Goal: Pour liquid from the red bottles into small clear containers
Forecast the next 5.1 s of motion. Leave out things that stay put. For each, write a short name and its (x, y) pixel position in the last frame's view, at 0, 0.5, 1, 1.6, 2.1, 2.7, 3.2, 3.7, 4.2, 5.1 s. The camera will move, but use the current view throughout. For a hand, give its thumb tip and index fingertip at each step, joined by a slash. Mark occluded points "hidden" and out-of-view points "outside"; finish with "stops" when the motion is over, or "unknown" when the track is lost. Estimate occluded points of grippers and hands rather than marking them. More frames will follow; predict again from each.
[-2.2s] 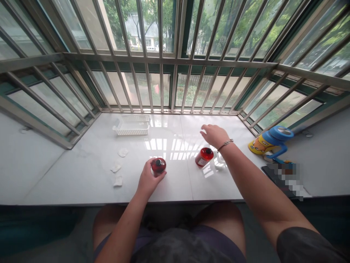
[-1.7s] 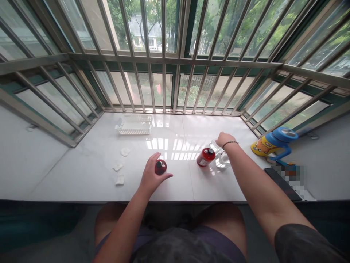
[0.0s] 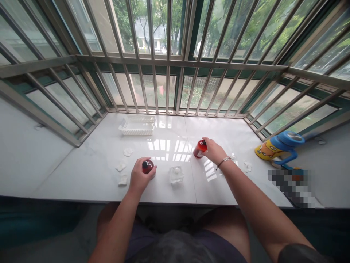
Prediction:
red bottle: (200, 149) (194, 141) stops
small clear square container: (176, 175) (176, 175) (176, 175) (176, 175) (178, 179) (179, 182) stops
small clear square container: (232, 159) (223, 163) (220, 154) (213, 147) stops
small whitish container cap: (177, 171) (177, 171) (177, 171) (177, 171) (178, 174) (179, 177) (179, 177) (179, 178) (179, 177) (188, 177)
left hand: (154, 166)/(150, 160) (154, 166)/(150, 160) (154, 165)/(150, 160) (156, 166)/(147, 155) (187, 200)/(179, 172) (178, 180)/(182, 174) (184, 189)/(181, 175) (181, 187)/(177, 174) (181, 187)/(177, 179) (183, 189)/(179, 172)
right hand: (202, 151)/(202, 139) (219, 156)/(231, 145) (215, 155)/(224, 148) (188, 171)/(187, 162) (177, 176)/(179, 173) (177, 186)/(180, 174) (178, 188)/(182, 172) (180, 187)/(182, 171) (184, 189)/(184, 170) (186, 180)/(187, 172)

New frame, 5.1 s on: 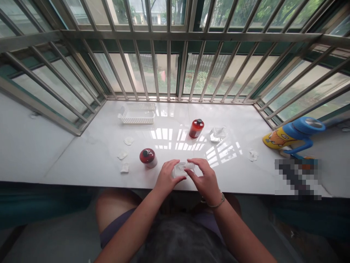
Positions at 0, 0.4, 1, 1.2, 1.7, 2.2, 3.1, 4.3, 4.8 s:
red bottle: (148, 158) (148, 158) (148, 158) (148, 158) (148, 158) (148, 158) (148, 158) (148, 158) (159, 166)
black bottle cap: (145, 153) (145, 153) (145, 153) (145, 153) (145, 153) (145, 153) (145, 153) (145, 153) (163, 165)
small whitish container cap: (189, 167) (189, 169) (191, 171) (188, 175) (187, 183) (188, 183) (219, 166) (252, 160) (261, 163)
left hand: (185, 177)/(180, 161) (184, 176)/(180, 161) (184, 176)/(180, 161) (182, 175)/(180, 162) (177, 175)/(180, 162) (178, 175)/(179, 162) (184, 177)/(180, 161) (154, 161)/(138, 148) (165, 168)/(157, 155)
right hand: (187, 169)/(188, 161) (187, 172)/(187, 165) (190, 175)/(190, 166) (188, 178)/(185, 171) (187, 184)/(180, 179) (188, 185)/(183, 179) (213, 165)/(216, 161) (246, 158)/(248, 157) (198, 177)/(196, 176)

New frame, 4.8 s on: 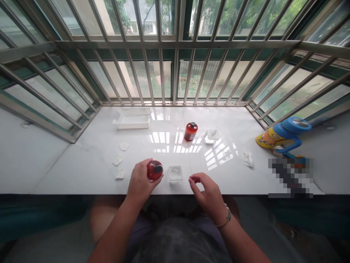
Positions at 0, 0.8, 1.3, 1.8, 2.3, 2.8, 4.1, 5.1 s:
red bottle: (154, 171) (169, 183) (172, 187) (173, 189) (173, 188) (175, 189) (176, 189) (145, 171)
black bottle cap: (157, 169) (179, 183) (185, 187) (184, 188) (183, 188) (185, 188) (186, 189) (234, 168)
left hand: (160, 173)/(151, 160) (173, 182)/(171, 169) (177, 188)/(174, 173) (177, 189)/(175, 175) (176, 190)/(175, 175) (176, 190)/(176, 174) (176, 190)/(176, 175) (154, 171)/(141, 159)
right hand: (192, 181)/(190, 180) (181, 189)/(179, 182) (181, 193)/(179, 185) (183, 193)/(181, 184) (184, 195)/(179, 181) (186, 194)/(178, 184) (186, 194)/(181, 186) (233, 171)/(235, 170)

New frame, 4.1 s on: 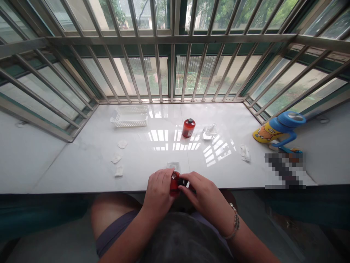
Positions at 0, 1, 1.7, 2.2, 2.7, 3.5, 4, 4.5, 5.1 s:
red bottle: (173, 183) (143, 167) (154, 170) (154, 174) (163, 177) (166, 179) stops
small clear square container: (173, 167) (173, 167) (173, 167) (174, 171) (185, 173) (183, 173) (182, 172) (180, 172) (179, 172)
black bottle cap: (183, 183) (231, 162) stops
left hand: (174, 185)/(174, 170) (152, 167)/(139, 156) (164, 173)/(151, 157) (163, 178)/(152, 163) (170, 185)/(160, 166) (172, 188)/(166, 171) stops
right hand: (183, 188)/(178, 180) (230, 165)/(231, 164) (184, 180)/(185, 166) (173, 178)/(177, 161) (183, 178)/(189, 164) (187, 177)/(185, 164) (188, 176)/(184, 164) (186, 175)/(182, 162) (187, 175)/(181, 163)

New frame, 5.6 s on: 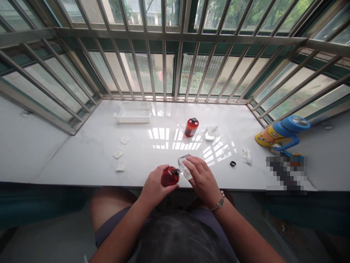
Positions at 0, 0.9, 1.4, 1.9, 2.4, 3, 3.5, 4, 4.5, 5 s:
red bottle: (170, 177) (170, 176) (169, 176) (169, 176) (170, 176) (170, 175) (172, 170) stops
left hand: (176, 185)/(169, 167) (176, 185)/(169, 167) (175, 185)/(169, 167) (176, 185)/(169, 167) (175, 183)/(168, 166) (177, 184)/(168, 165) (178, 178)/(171, 161) (179, 177)/(174, 158) stops
right hand: (191, 172)/(182, 161) (191, 172)/(182, 160) (192, 171)/(182, 161) (191, 171)/(182, 161) (191, 171)/(181, 160) (192, 171)/(181, 160) (193, 167)/(184, 156) stops

